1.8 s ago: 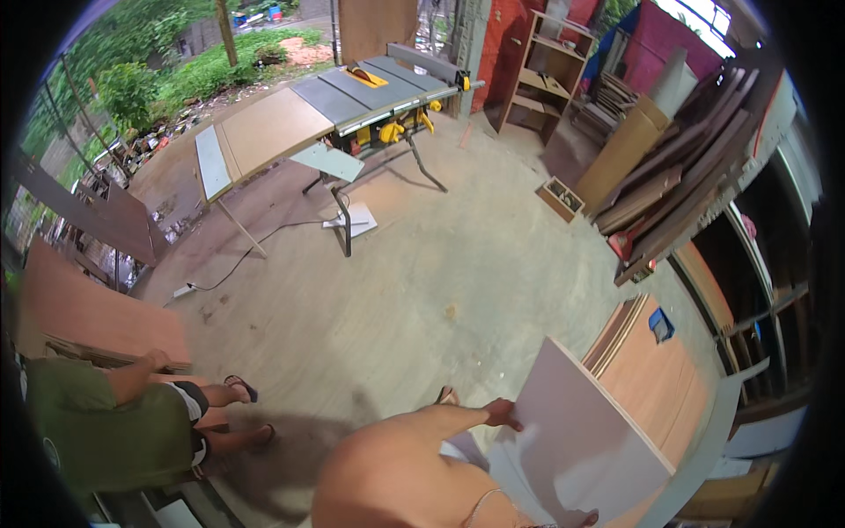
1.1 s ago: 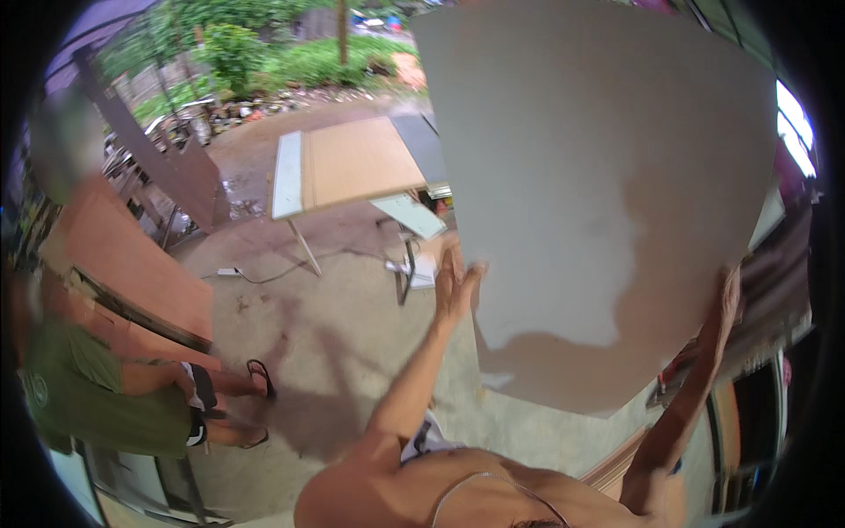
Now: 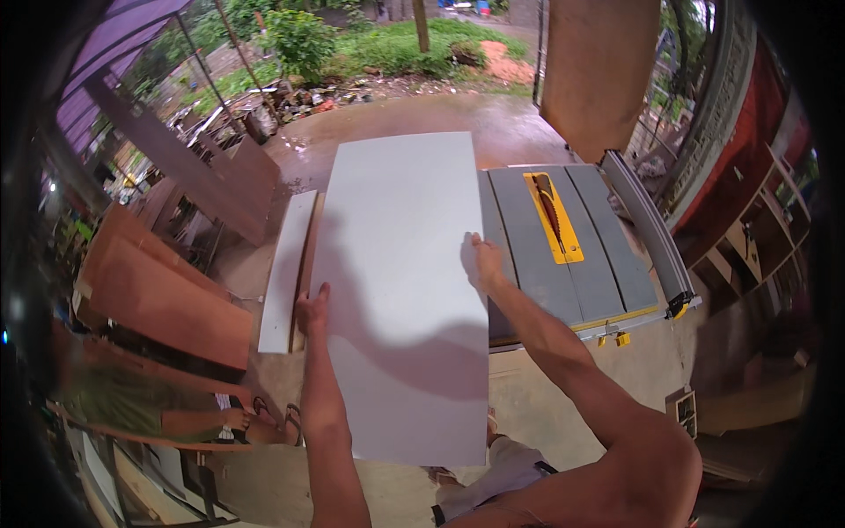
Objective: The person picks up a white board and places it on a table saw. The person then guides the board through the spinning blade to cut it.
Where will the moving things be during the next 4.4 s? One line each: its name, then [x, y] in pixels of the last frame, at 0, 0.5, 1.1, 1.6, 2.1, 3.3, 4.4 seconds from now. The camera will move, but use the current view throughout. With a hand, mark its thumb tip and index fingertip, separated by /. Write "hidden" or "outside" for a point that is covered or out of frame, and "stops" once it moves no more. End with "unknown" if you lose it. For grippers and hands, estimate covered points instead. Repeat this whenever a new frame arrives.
large white board: [403, 284] [390, 281] [372, 322] [386, 291] stops
narrow white board: [100, 486] [100, 486] [100, 486] [100, 486] [100, 486] [100, 486] [129, 503]
small grey utility knife: hidden hidden hidden hidden hidden [104, 486] [126, 511]
left hand: [327, 284]/[308, 292] [308, 273]/[289, 277] [339, 459]/[323, 462] outside outside [114, 496]/[109, 496] [126, 511]/[130, 503]
right hand: [472, 235]/[472, 239] [440, 225]/[446, 228] [431, 254]/[434, 253] [367, 322]/[379, 298] [202, 453]/[205, 452] [134, 505]/[137, 508] [151, 526]/[150, 513]

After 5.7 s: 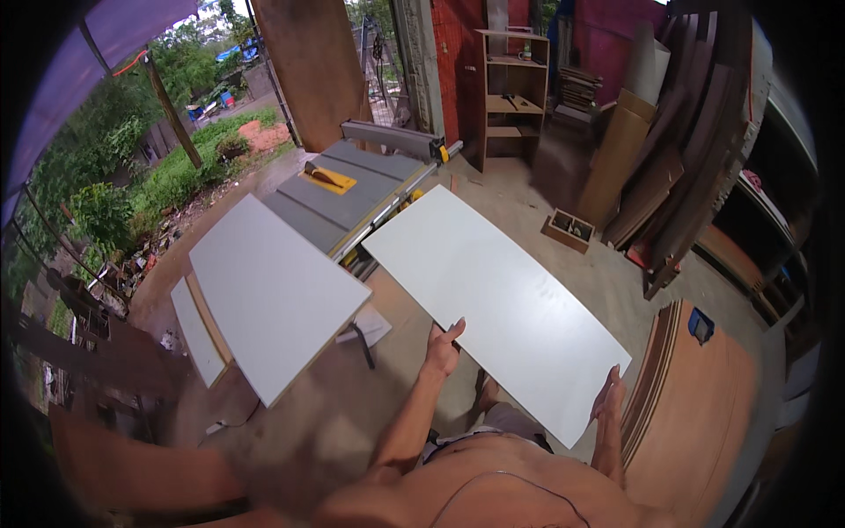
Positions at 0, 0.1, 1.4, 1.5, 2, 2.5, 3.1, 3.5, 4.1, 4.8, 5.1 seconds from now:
narrow white board: [502, 301] [497, 282] [374, 169] [372, 167] [363, 163] stops
left hand: [461, 320]/[454, 303] [459, 300]/[450, 285] [390, 222]/[382, 229] [393, 228]/[385, 238] [395, 222]/[397, 229] [397, 223]/[399, 230] [401, 223]/[403, 231] [400, 223]/[402, 231] [398, 223]/[401, 230] [397, 222]/[397, 234] [393, 220]/[390, 232]
right hand: [615, 362]/[602, 360] [609, 341]/[595, 340] [446, 194]/[445, 201] [435, 193]/[435, 201] [419, 188]/[422, 199] [434, 178]/[441, 186] [437, 179]/[442, 178] [437, 179]/[438, 174] [436, 180]/[436, 175] [436, 177]/[434, 174] [432, 176]/[428, 172]

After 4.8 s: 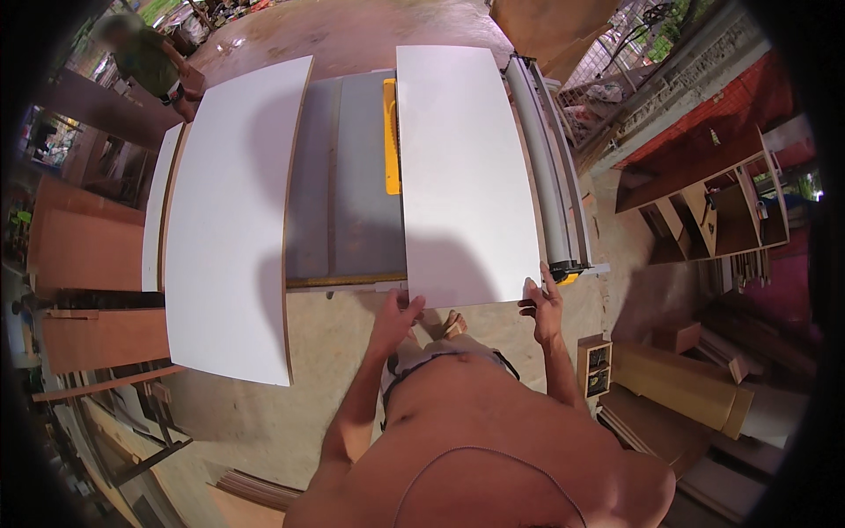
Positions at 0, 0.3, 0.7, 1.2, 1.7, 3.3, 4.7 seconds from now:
small grey utility knife: hidden [401, 293] [382, 271] [360, 243] [339, 216] [380, 260] [394, 274]
left hand: [420, 297]/[413, 298] [417, 291]/[405, 292] [422, 250]/[390, 239] [387, 208]/[364, 192] [354, 210]/[339, 204] [395, 256]/[385, 245] [438, 313]/[406, 265]
right hand: [530, 285]/[540, 266] [528, 278]/[536, 256] [544, 280]/[546, 271] [474, 293]/[462, 284] [444, 291]/[438, 285] [450, 291]/[450, 290] [466, 294]/[466, 302]

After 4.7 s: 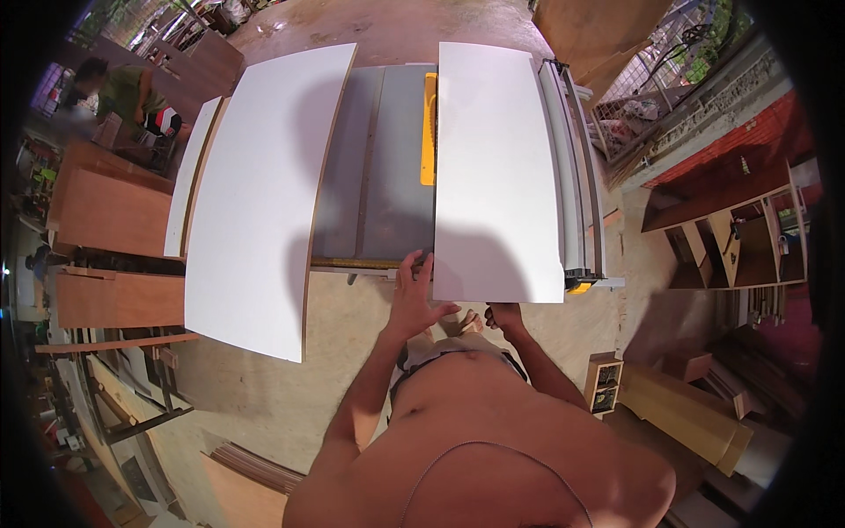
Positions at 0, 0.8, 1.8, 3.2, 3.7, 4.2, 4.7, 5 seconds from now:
narrow white board: [495, 169] [498, 171] [492, 172] [492, 172] [502, 169] [500, 313] [444, 425] [391, 473]
small grey utility knife: [417, 264] [416, 261] [366, 209] hidden hidden hidden hidden hidden
left hand: [456, 307]/[430, 257] [453, 307]/[427, 253] [381, 202]/[363, 199] [451, 271]/[440, 258] [445, 286]/[435, 280] [428, 426]/[429, 427] [423, 413]/[427, 410] [409, 476]/[405, 475]
right hand: [486, 293]/[484, 301] [481, 295]/[481, 300] [495, 275]/[502, 273] [512, 314]/[502, 313] [530, 282]/[515, 283] [513, 451]/[512, 431] [427, 523]/[421, 512] outside/[328, 525]

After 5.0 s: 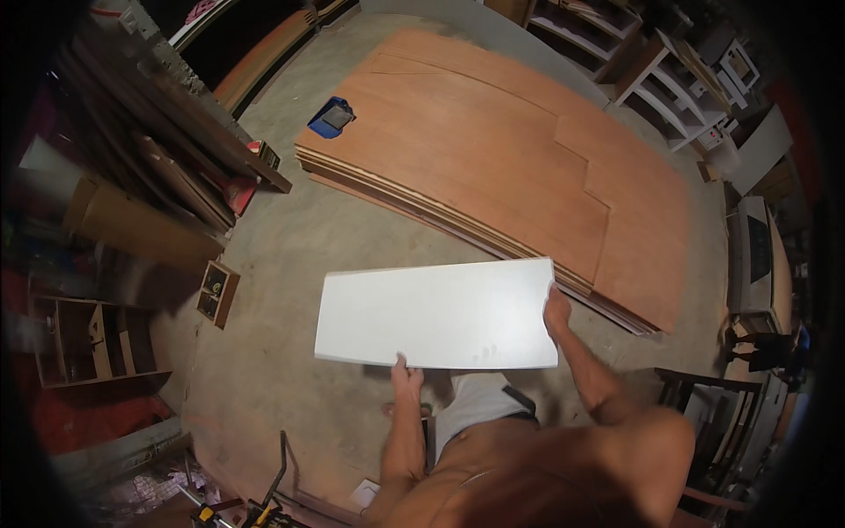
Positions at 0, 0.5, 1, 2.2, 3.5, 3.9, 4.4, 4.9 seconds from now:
narrow white board: [438, 314] [485, 167] [446, 128] [446, 128] [446, 128] hidden hidden hidden
left hand: [396, 353]/[402, 352] [506, 298]/[502, 279] [436, 446]/[441, 446] outside outside outside outside [368, 479]/[372, 477]
right hand: [549, 283]/[543, 289] [541, 220]/[548, 223] [419, 245]/[417, 245] outside [314, 522]/[318, 514] [316, 516]/[318, 511] [316, 507]/[322, 496] [312, 435]/[312, 425]

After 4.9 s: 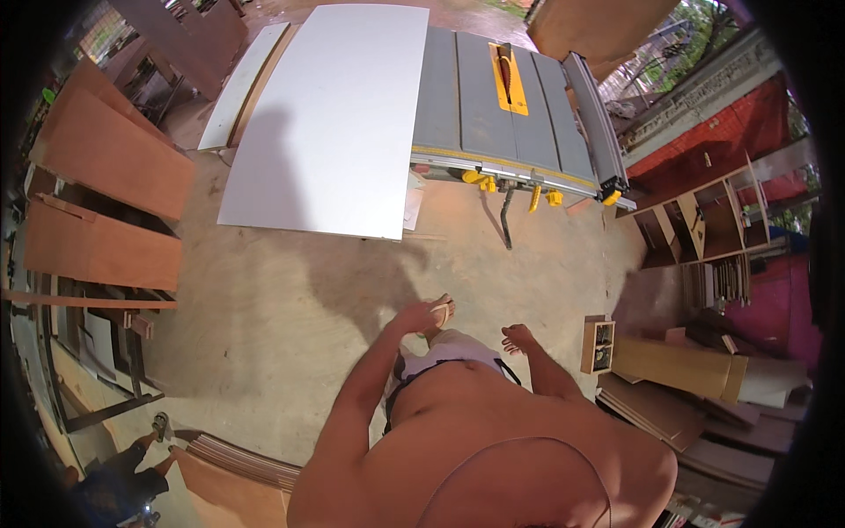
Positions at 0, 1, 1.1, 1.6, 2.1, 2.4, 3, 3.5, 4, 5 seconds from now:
left hand: [439, 319]/[430, 308] [346, 371]/[346, 366] [337, 375]/[337, 369] [328, 358]/[324, 351] [334, 374]/[333, 373] [333, 378]/[333, 380] [331, 378]/[329, 384] [335, 381]/[332, 386] [335, 384]/[335, 385] [339, 389]/[340, 389]
right hand: [502, 331]/[502, 335] [450, 301]/[454, 305] [454, 309]/[456, 320] [451, 316]/[454, 318] [391, 211]/[406, 186] [391, 215]/[405, 188] [391, 217]/[402, 197] [389, 214]/[391, 214] [385, 215]/[389, 211] [407, 168]/[407, 165]

